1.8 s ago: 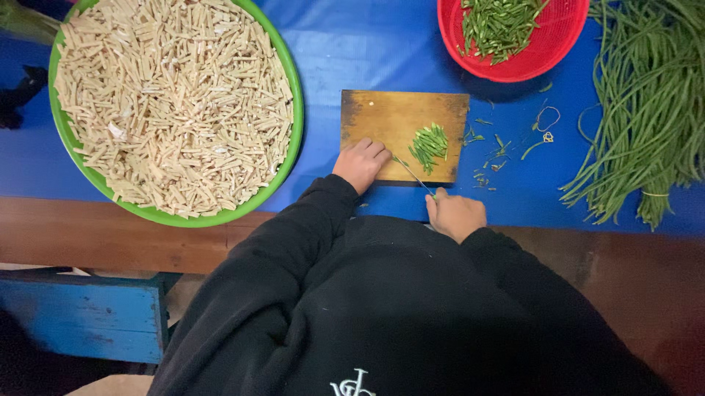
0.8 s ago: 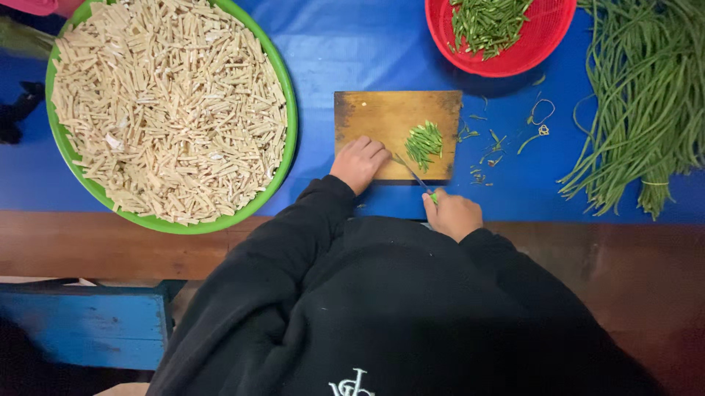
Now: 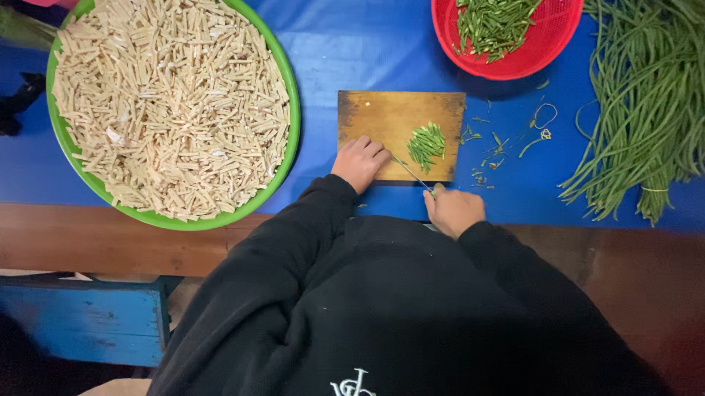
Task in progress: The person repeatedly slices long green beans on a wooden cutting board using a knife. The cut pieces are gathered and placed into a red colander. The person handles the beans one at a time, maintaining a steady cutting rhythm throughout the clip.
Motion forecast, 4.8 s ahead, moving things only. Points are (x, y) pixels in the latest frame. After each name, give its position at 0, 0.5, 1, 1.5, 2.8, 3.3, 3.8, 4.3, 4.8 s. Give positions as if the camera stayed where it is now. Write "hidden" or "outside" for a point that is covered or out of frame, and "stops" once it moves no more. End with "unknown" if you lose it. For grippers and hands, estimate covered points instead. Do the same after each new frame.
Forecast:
single long green bean: (393, 157) (386, 155) (360, 159) stops

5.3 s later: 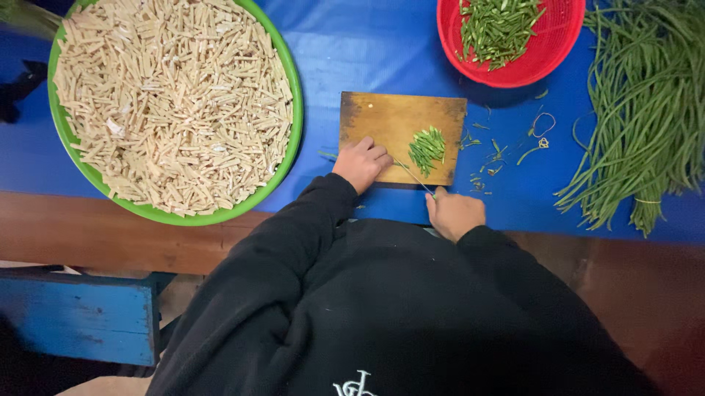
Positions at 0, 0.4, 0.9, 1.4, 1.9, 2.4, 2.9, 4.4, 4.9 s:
single long green bean: (362, 158) (360, 158) (363, 157) (364, 156) (364, 155) (367, 154) (373, 148) stops

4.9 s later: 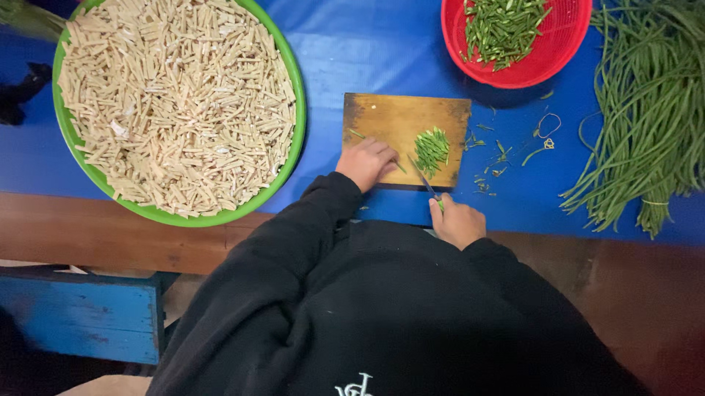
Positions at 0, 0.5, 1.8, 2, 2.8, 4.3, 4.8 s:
single long green bean: (377, 150) (378, 149) (387, 156) (389, 157) (395, 161) stops

